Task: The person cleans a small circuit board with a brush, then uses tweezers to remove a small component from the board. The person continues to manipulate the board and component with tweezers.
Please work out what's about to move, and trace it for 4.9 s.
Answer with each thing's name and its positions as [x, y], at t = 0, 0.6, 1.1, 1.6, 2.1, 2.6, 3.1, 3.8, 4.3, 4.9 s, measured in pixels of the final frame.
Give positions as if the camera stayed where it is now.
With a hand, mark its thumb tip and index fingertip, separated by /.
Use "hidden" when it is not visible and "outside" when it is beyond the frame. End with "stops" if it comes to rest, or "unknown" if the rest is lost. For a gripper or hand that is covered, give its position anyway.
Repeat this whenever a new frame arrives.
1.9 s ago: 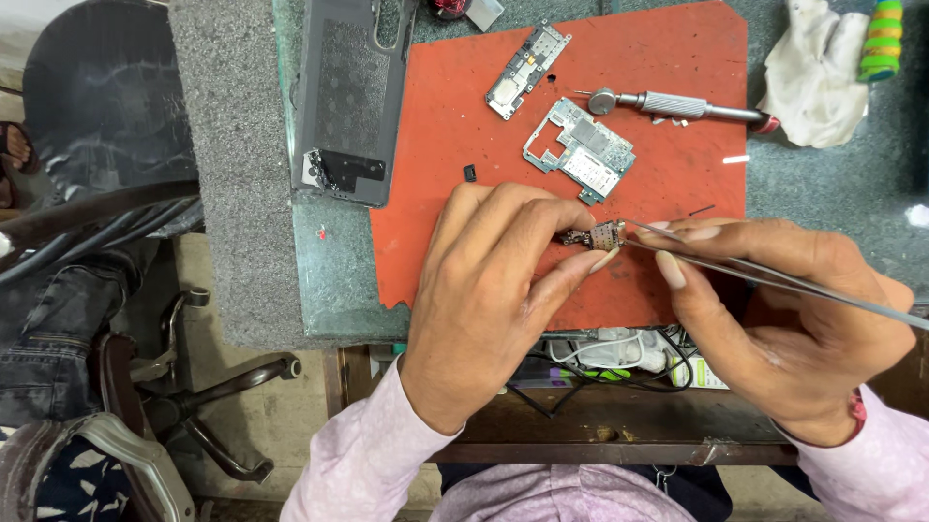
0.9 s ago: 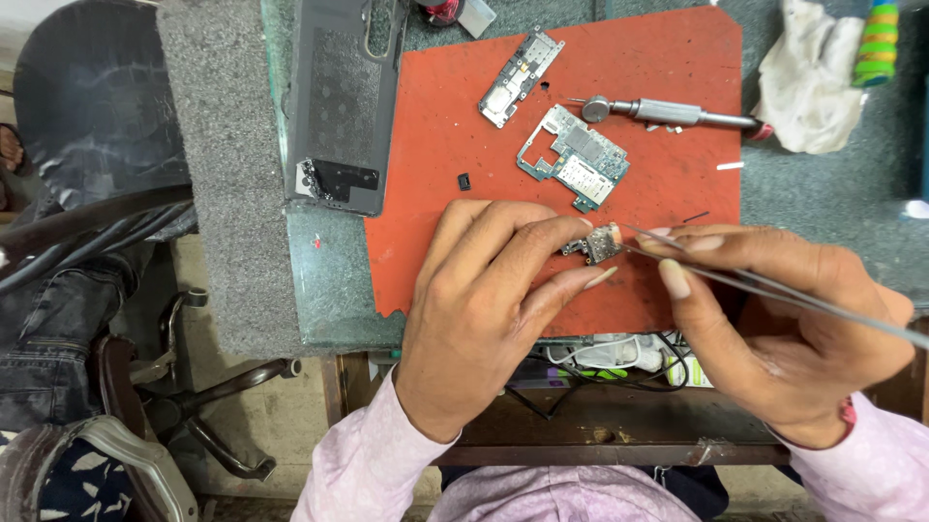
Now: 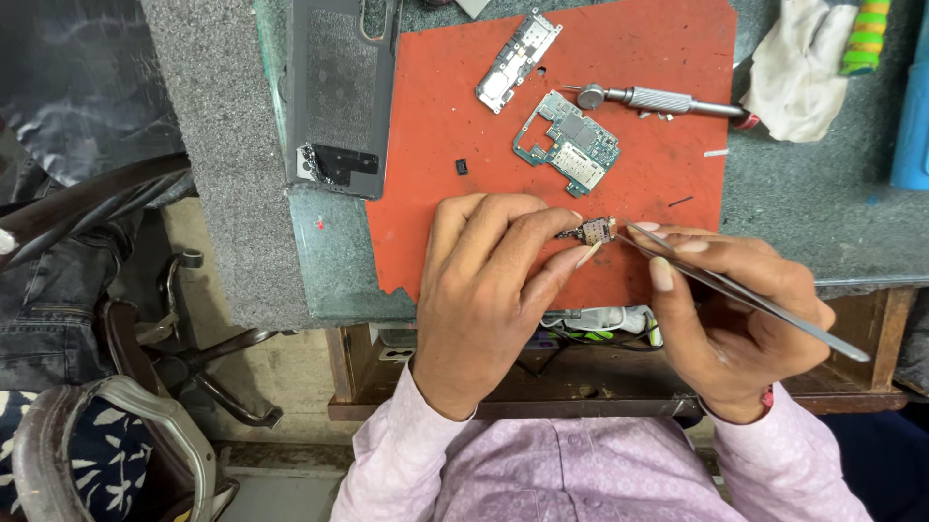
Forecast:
small circuit board: [591, 231] [588, 227] [586, 229] [609, 240] [616, 241] [616, 242] [624, 254] [634, 248] [642, 244] [641, 244]
metal tweezers: [743, 296] [665, 319] [659, 323] [749, 320] [764, 340] [751, 337] [776, 330] [820, 317] [803, 327] [783, 326]
left hand: [579, 252]/[566, 218] [577, 249]/[565, 215] [577, 251]/[564, 227] [589, 266]/[589, 245] [595, 274]/[599, 248] [595, 275]/[602, 250] [595, 274]/[606, 252] [593, 280]/[621, 249] [612, 274]/[631, 243] [607, 279]/[634, 241]
right hand: [664, 257]/[700, 243] [624, 267]/[629, 256] [630, 275]/[626, 264] [688, 275]/[717, 262] [680, 277]/[703, 268] [669, 278]/[689, 262] [686, 277]/[701, 267] [722, 278]/[745, 270] [697, 280]/[729, 269] [690, 274]/[719, 265]

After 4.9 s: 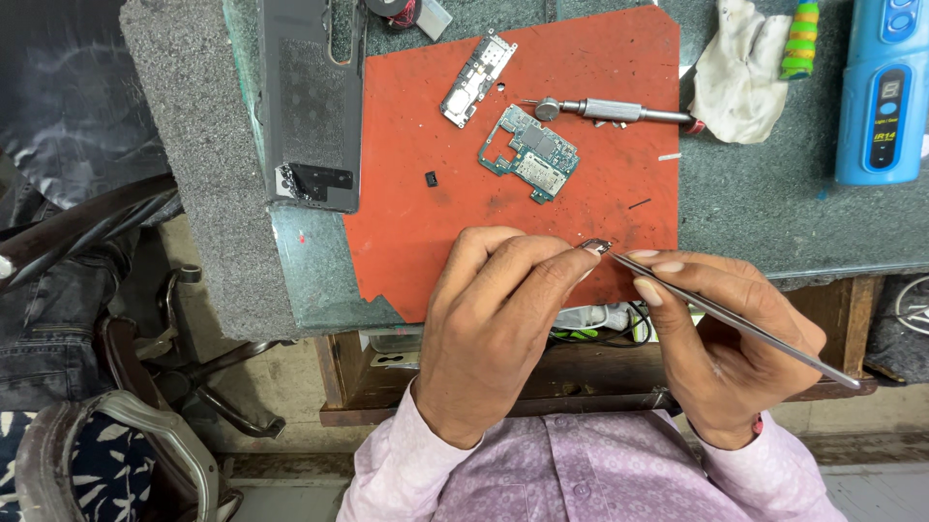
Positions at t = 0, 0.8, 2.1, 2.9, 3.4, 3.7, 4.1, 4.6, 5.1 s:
small circuit board: [595, 246] [597, 245] hidden hidden hidden hidden [597, 267] [598, 277] [603, 275]
metal tweezers: [734, 319] [727, 319] [752, 289] [748, 295] [748, 304] [826, 318] [785, 326] [677, 296] [668, 297]
left hand: [567, 281]/[587, 244] [575, 289]/[596, 250] [584, 276]/[608, 257] [580, 281]/[605, 261] [577, 280]/[602, 260] [584, 279]/[598, 256] [578, 264]/[596, 228] [583, 264]/[612, 221] [600, 273]/[615, 223]
right hand: [648, 272]/[674, 263] [645, 268]/[674, 262] [662, 268]/[679, 251] [657, 270]/[675, 257] [657, 271]/[677, 262] [713, 276]/[738, 269] [704, 268]/[704, 246] [642, 281]/[646, 259] [632, 288]/[652, 260]

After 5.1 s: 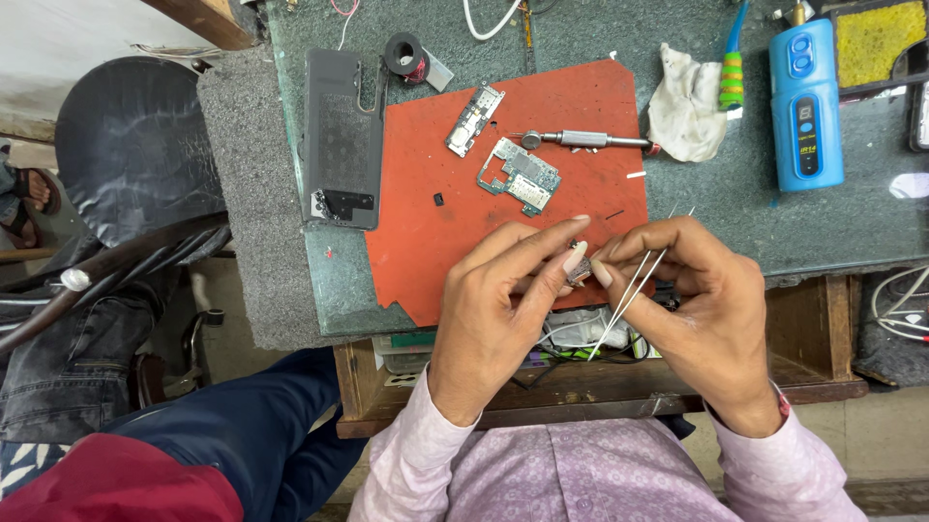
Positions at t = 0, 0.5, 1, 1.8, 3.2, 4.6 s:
small circuit board: [578, 267] [593, 259] [598, 262] [586, 274] [606, 259] [565, 267]
metal tweezers: [636, 286] [653, 284] [656, 294] [671, 290] [690, 311] [653, 323]
left hand: [572, 261]/[582, 221] [576, 269]/[580, 246] [581, 276]/[581, 253] [565, 280]/[574, 260] [559, 287]/[567, 266] [542, 269]/[553, 240]
right hand: [604, 280]/[620, 255] [615, 270]/[645, 255] [611, 279]/[649, 263] [623, 280]/[655, 267] [645, 270]/[660, 271] [590, 287]/[588, 274]

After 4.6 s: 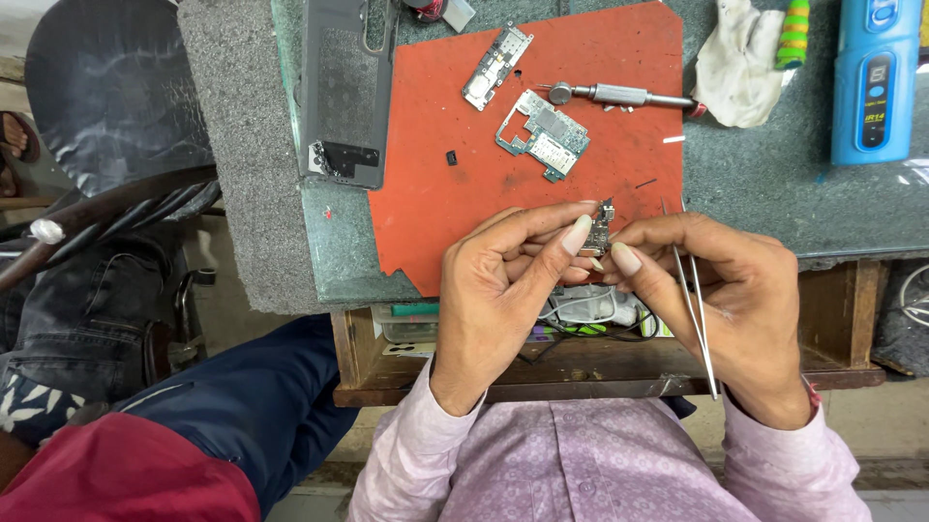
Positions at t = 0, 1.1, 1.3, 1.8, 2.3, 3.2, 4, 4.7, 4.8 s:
small circuit board: [598, 235] [615, 251] [618, 259] [617, 259] [616, 261] [619, 257] [542, 230] [559, 253] [561, 254]
metal tweezers: [692, 300] [701, 314] [709, 313] [707, 317] [711, 322] [715, 316] [726, 305] [796, 329] [783, 332]
left hand: [574, 236]/[587, 205] [591, 259]/[601, 235] [595, 265]/[604, 244] [594, 266]/[604, 242] [589, 266]/[603, 241] [590, 262]/[606, 222] [516, 235]/[530, 218] [533, 251]/[560, 232] [534, 252]/[565, 232]
right hand: [623, 258]/[621, 243] [632, 271]/[645, 254] [639, 270]/[650, 254] [636, 278]/[649, 262] [640, 276]/[652, 260] [641, 265]/[648, 255] [656, 254]/[665, 257] [728, 243]/[696, 203] [726, 270]/[712, 247]

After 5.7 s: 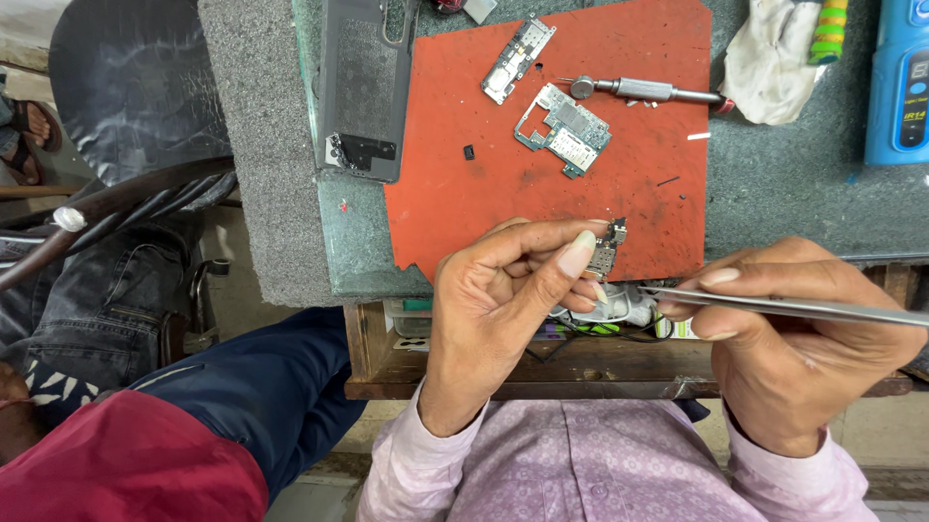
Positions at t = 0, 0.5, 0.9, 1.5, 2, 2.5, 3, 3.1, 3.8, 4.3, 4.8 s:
small circuit board: [605, 252] [618, 252] [624, 263] [623, 263] [631, 274] [638, 278] [646, 280] [647, 281] [615, 264] [631, 272] [654, 278]
metal tweezers: [791, 306] [745, 312] [722, 303] [736, 307] [734, 314] [723, 314] [710, 313] [711, 316] [720, 312] [712, 314] [724, 312]
left hand: [576, 256]/[594, 224] [589, 258]/[604, 229] [595, 267]/[611, 240] [595, 271]/[610, 241] [603, 278]/[618, 252] [611, 282]/[626, 258] [622, 281]/[632, 259] [613, 275]/[623, 252] [588, 268]/[601, 247] [603, 277]/[620, 254] [646, 316]/[635, 239]
right hand: [697, 290]/[723, 274] [671, 265]/[689, 257] [642, 263]/[667, 250] [648, 272]/[683, 261] [656, 277]/[701, 276] [655, 277]/[702, 279] [666, 280]/[710, 285] [665, 281]/[709, 289] [653, 270]/[699, 278] [654, 263]/[691, 277] [685, 262]/[724, 278]

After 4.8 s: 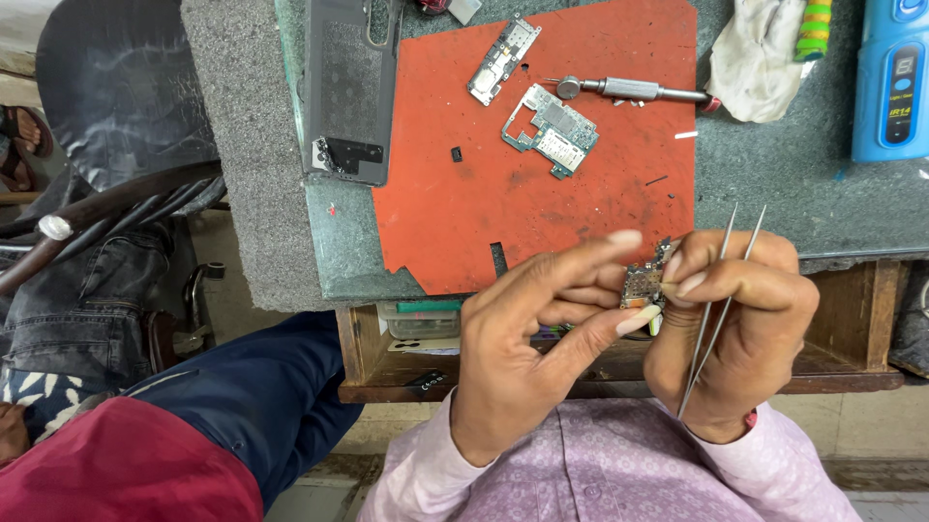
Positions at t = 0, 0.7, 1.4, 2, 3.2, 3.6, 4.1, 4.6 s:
small circuit board: [644, 278] [584, 245] [588, 253] [583, 253] [589, 260] [594, 268] [606, 284] [611, 297]
metal tweezers: [714, 312] [690, 344] [782, 351] [748, 352] [761, 343] [766, 318] [769, 295] [772, 289]
left hand: [636, 317]/[625, 240] [587, 282]/[567, 228] [568, 277]/[578, 220] [566, 278]/[572, 217] [572, 289]/[574, 226] [575, 294]/[578, 233] [583, 301]/[595, 248] [585, 309]/[605, 260]
right hand: [676, 262]/[715, 278] [652, 285]/[673, 320] [711, 307]/[733, 280] [646, 314]/[673, 291] [666, 300]/[683, 280] [678, 295]/[690, 292] [710, 287]/[758, 281] [715, 286]/[753, 282]

